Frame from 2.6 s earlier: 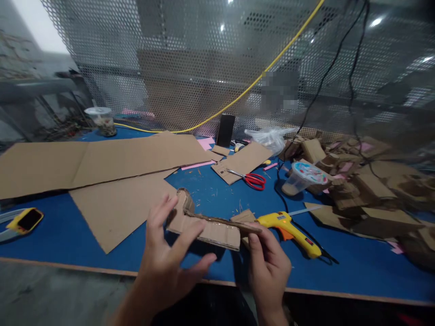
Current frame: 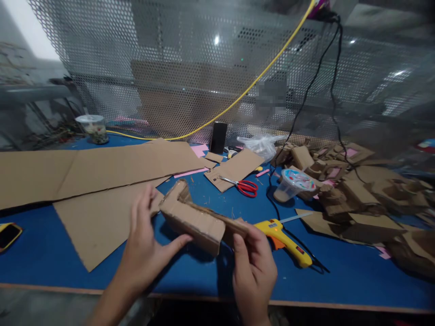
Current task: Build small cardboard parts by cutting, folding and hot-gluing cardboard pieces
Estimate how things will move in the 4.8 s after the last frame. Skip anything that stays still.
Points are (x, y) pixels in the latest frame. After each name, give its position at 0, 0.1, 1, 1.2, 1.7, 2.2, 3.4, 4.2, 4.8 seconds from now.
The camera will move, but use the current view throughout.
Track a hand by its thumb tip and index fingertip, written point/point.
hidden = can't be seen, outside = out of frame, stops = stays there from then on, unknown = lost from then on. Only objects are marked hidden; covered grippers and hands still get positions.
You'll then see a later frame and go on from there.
folded cardboard box piece: (197, 223) (195, 224) (196, 247) (195, 251) (196, 254) (195, 246) (191, 244) (195, 233) (208, 235)
left hand: (185, 227)/(156, 185) (183, 229)/(159, 190) (185, 232)/(171, 219) (183, 234)/(171, 227) (179, 242)/(186, 244) (167, 273)/(176, 270) (184, 279)/(197, 262) (186, 261)/(207, 250) (186, 208)/(192, 212)
right hand: (235, 233)/(231, 223) (230, 237)/(221, 226) (201, 241)/(212, 223) (200, 243)/(213, 230) (200, 249)/(212, 215) (200, 267)/(199, 255) (202, 272)/(199, 261) (206, 253)/(217, 245) (218, 242)/(236, 231)

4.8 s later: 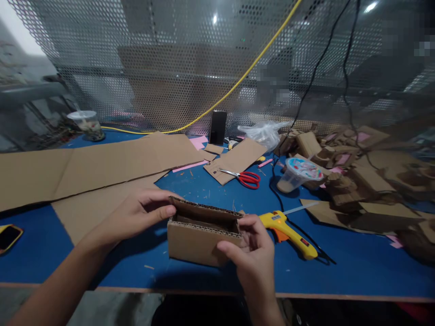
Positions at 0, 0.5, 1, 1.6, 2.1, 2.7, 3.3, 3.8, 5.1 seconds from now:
folded cardboard box piece: (204, 234) (205, 227) (204, 225) (208, 232) (191, 244) (196, 252) (200, 248) (203, 243) (228, 214)
left hand: (180, 207)/(187, 209) (176, 200)/(193, 187) (168, 203)/(195, 202) (183, 224)/(208, 220) unknown
right hand: (215, 241)/(235, 228) (215, 228)/(225, 206) (219, 219)/(228, 201) (212, 230)/(228, 206) (198, 269)/(214, 226) (213, 269)/(206, 275) (214, 272)/(219, 245) (214, 257)/(212, 243) (233, 222)/(236, 211)

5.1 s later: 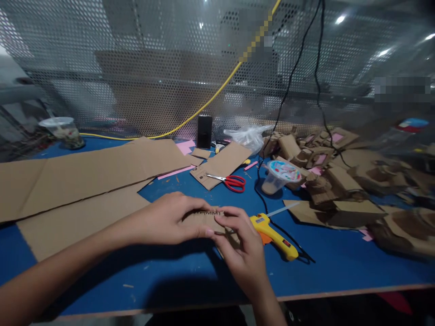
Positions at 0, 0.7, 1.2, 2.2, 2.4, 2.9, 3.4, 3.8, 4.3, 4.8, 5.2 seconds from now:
folded cardboard box piece: (207, 225) (189, 210) (185, 205) (191, 201) (191, 204) (180, 242) (179, 248) (190, 249) (189, 246) (194, 247) (196, 239)
left hand: (213, 236)/(215, 214) (185, 183)/(194, 188) (185, 176)/(181, 176) (186, 183)/(187, 187) (180, 186)/(178, 189) (167, 264)/(171, 256) (168, 263)/(181, 214) (166, 256)/(184, 233) (169, 261)/(180, 244) (188, 286)/(202, 256) (177, 261)/(202, 243)
right hand: (213, 232)/(214, 222) (191, 190)/(193, 190) (204, 181)/(198, 179) (197, 187)/(207, 188) (198, 186)/(204, 190) (179, 272)/(173, 244) (184, 247)/(185, 224) (210, 243)/(206, 239) (203, 257)/(213, 238) (206, 259)/(216, 255) (200, 251)/(215, 220)

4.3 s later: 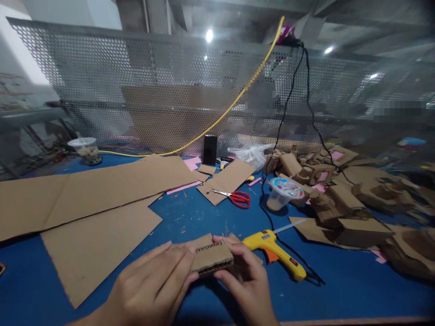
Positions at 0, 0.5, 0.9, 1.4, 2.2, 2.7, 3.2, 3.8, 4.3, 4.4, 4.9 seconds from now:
folded cardboard box piece: (204, 257) (207, 260) (209, 251) (206, 242) (195, 251) (196, 224) (195, 222) (197, 230) (189, 250) (187, 251) (185, 251)
left hand: (189, 269)/(197, 254) (205, 293)/(215, 268) (194, 270)/(215, 255) (202, 224)/(201, 192) (210, 219)/(216, 209) (199, 205)/(209, 198) (205, 225)/(214, 200) (211, 228)/(209, 219) (209, 228)/(209, 214) (208, 225)/(206, 209) (206, 224)/(202, 207)
right hand: (215, 271)/(225, 251) (218, 273)/(227, 269) (212, 265)/(225, 234) (228, 227)/(230, 218) (224, 222)/(222, 227) (257, 220)/(259, 206) (223, 219)/(216, 211) (216, 224)/(212, 226) (208, 229)/(214, 231) (203, 236)/(210, 227) (168, 300)/(213, 210)

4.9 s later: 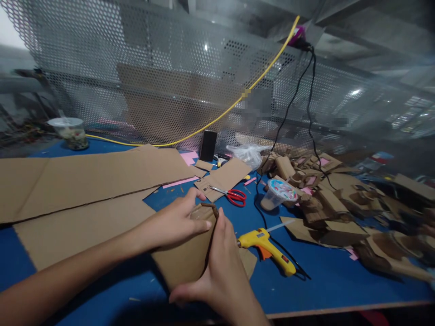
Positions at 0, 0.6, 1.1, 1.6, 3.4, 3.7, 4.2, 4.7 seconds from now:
folded cardboard box piece: (187, 249) (194, 250) (183, 250) (182, 239) (182, 233) (177, 230) (173, 228) (172, 227)
yellow hot glue gun: (266, 245) (266, 245) (264, 242) (270, 251) (234, 228) (232, 227) (226, 222) (224, 220)
left hand: (210, 222)/(205, 204) (205, 250)/(214, 233) (193, 249)/(201, 229) (206, 244)/(202, 204) (192, 237)/(180, 190) (189, 229)/(176, 187) (183, 221)/(172, 186) (182, 223)/(173, 188)
right hand: (167, 298)/(219, 208) (202, 261)/(223, 225) (264, 246)/(273, 256) (275, 266)/(271, 257) (227, 242)/(226, 239) (224, 237)/(222, 233) (218, 232)/(217, 228) (212, 229)/(216, 224)

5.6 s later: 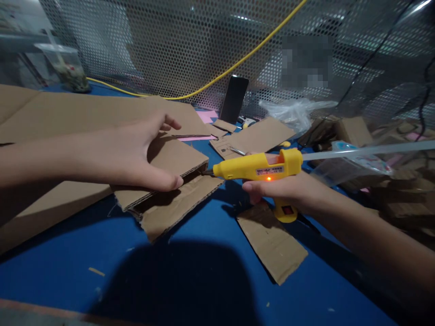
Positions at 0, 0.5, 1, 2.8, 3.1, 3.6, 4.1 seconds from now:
folded cardboard box piece: hidden hidden (171, 186) (171, 189) (172, 189) (172, 189) (178, 197)
yellow hot glue gun: (269, 169) (279, 173) (291, 176) hidden (303, 189) (313, 192) (323, 194)
right hand: (235, 187)/(238, 187) (242, 195)/(242, 186) (252, 199)/(259, 196) unknown

